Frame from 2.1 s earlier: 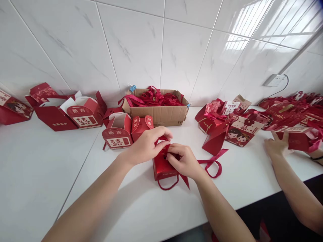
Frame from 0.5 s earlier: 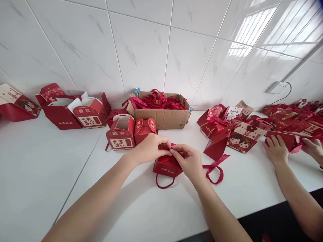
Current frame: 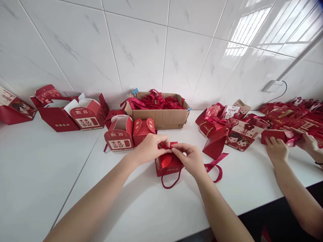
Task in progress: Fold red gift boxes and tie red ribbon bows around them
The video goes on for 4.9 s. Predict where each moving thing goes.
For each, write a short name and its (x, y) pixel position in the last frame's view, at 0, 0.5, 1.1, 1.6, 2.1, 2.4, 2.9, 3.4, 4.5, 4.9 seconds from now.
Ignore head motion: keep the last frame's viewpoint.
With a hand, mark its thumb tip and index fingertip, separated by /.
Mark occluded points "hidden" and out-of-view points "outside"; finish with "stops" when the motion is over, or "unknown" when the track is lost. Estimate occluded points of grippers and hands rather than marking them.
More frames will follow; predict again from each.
red satin ribbon: (170, 149) (171, 148) (172, 147) (169, 151) (169, 150) (170, 149) (170, 149) (170, 150) (170, 156) (169, 157)
left hand: (171, 150)/(169, 150) (171, 147)/(172, 149) (173, 146)/(170, 145) (170, 150)/(172, 148) (170, 146)/(172, 141) (172, 146)/(171, 141) (172, 144)/(170, 145) (173, 144)/(170, 141) (163, 153)/(169, 152) (164, 150)/(168, 155)
right hand: (172, 149)/(169, 148) (174, 147)/(171, 148) (177, 150)/(175, 151) (176, 152)/(171, 155) (171, 153)/(174, 156) (173, 153)/(174, 159) (173, 156)/(174, 160) (172, 157)/(176, 161) (180, 157)/(174, 152) (175, 160)/(166, 160)

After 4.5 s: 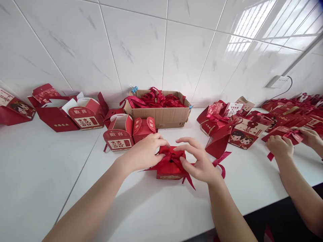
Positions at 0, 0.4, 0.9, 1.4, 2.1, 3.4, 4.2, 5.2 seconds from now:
left hand: (164, 153)/(170, 151) (164, 150)/(168, 155) (163, 147)/(167, 152) (163, 152)/(169, 151) (165, 155)/(170, 157) (161, 148)/(166, 153) (158, 148)/(161, 151) (158, 146)/(161, 148)
right hand: (181, 157)/(175, 152) (176, 160)/(167, 160) (179, 165)/(172, 167) (181, 162)/(168, 163) (179, 159)/(172, 159) (178, 159)/(170, 157) (179, 162)/(167, 158) (179, 163)/(173, 156)

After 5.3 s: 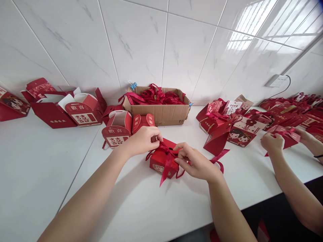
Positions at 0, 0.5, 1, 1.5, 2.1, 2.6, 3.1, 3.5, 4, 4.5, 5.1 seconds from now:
red satin ribbon: (169, 153) (167, 153) (167, 155) (166, 155) (166, 160) (165, 160) (165, 159) (166, 160) (164, 162) (166, 154) (167, 153)
left hand: (159, 142)/(161, 143) (163, 141)/(168, 130) (160, 148)/(162, 143) (156, 153)/(161, 157) (172, 154)/(165, 157) (170, 155)/(163, 158) (171, 154)/(164, 158) (170, 155)/(163, 159) (171, 156)/(164, 159) (163, 143)/(160, 143) (158, 150)/(158, 147)
right hand: (178, 159)/(174, 154) (166, 143)/(166, 145) (168, 143)/(168, 145) (171, 143)/(171, 146) (171, 142)/(170, 144) (171, 146)/(167, 145) (175, 144)/(171, 142) (175, 144)/(173, 144) (175, 140)/(172, 144) (180, 160)/(177, 145) (183, 153)/(188, 159)

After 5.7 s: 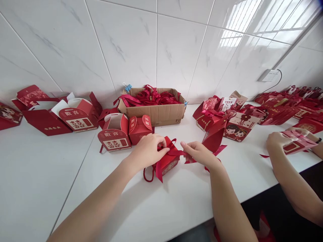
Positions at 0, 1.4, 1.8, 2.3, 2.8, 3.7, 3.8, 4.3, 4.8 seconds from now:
red hexagonal gift box with cord handles: (166, 157) (164, 157) (165, 157) (164, 156) (164, 155) (166, 156) (166, 156) (166, 155) (188, 159)
red satin ribbon: (169, 153) (164, 151) (165, 152) (164, 149) (164, 146) (167, 149) (167, 149) (167, 148) (193, 152)
left hand: (170, 148)/(165, 152) (155, 135)/(144, 145) (157, 152)/(152, 151) (152, 147)/(149, 150) (151, 144)/(148, 146) (140, 162)/(142, 147) (146, 161)/(148, 151) (153, 164)/(160, 151) (146, 159)/(149, 144)
right hand: (178, 144)/(185, 159) (184, 139)/(188, 152) (175, 138)/(177, 149) (176, 142)/(179, 151) (177, 142)/(177, 149) (177, 170)/(196, 136) (169, 178)/(193, 140) (165, 173)/(186, 140) (189, 175)/(216, 146)

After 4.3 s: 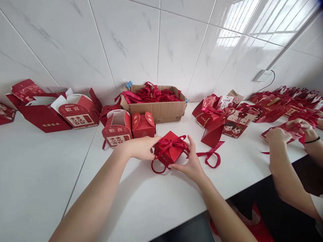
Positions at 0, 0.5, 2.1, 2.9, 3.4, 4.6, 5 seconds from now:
red hexagonal gift box with cord handles: (170, 150) (191, 153) (245, 146) stops
red satin ribbon: (171, 143) (196, 146) (248, 138) stops
red satin ribbon: (211, 153) hidden (187, 143) (188, 146) (193, 147) (188, 142) (185, 143)
small red gift box with rounded flaps: (143, 125) (143, 125) (143, 125) (149, 129) (159, 135) (167, 149) (168, 149)
left hand: (158, 157)/(163, 146) (152, 153)/(153, 140) (143, 177)/(146, 156) (157, 137)/(151, 124) (158, 144)/(142, 127) (161, 170)/(155, 134) (160, 173)/(155, 136)
right hand: (170, 166)/(188, 135) (193, 167)/(217, 140) (189, 143)/(189, 146) (182, 133)/(182, 137) (186, 139)/(188, 142) (195, 145)/(199, 148) (190, 148)/(194, 151)

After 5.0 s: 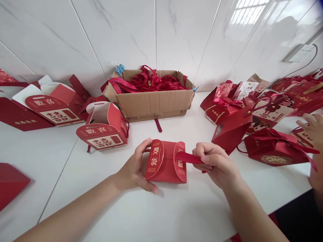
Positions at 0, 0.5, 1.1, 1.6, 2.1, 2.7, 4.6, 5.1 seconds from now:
red satin ribbon: (193, 159) (193, 164) (171, 168) (168, 162) (168, 161) (167, 162) hidden (139, 126)
small red gift box with rounded flaps: (167, 162) (170, 170) (169, 181) (171, 185) (171, 183) (171, 184) (177, 183) (176, 190)
left hand: (155, 194)/(149, 140) (159, 204)/(154, 145) (162, 175)/(153, 169) (153, 166)/(149, 161) stops
right hand: (200, 160)/(207, 165) (190, 164)/(194, 168) (171, 162)/(178, 171) (173, 156)/(175, 166) (172, 157)/(175, 168) (172, 159)/(173, 169) (224, 188)/(219, 213) (216, 157)/(213, 166)

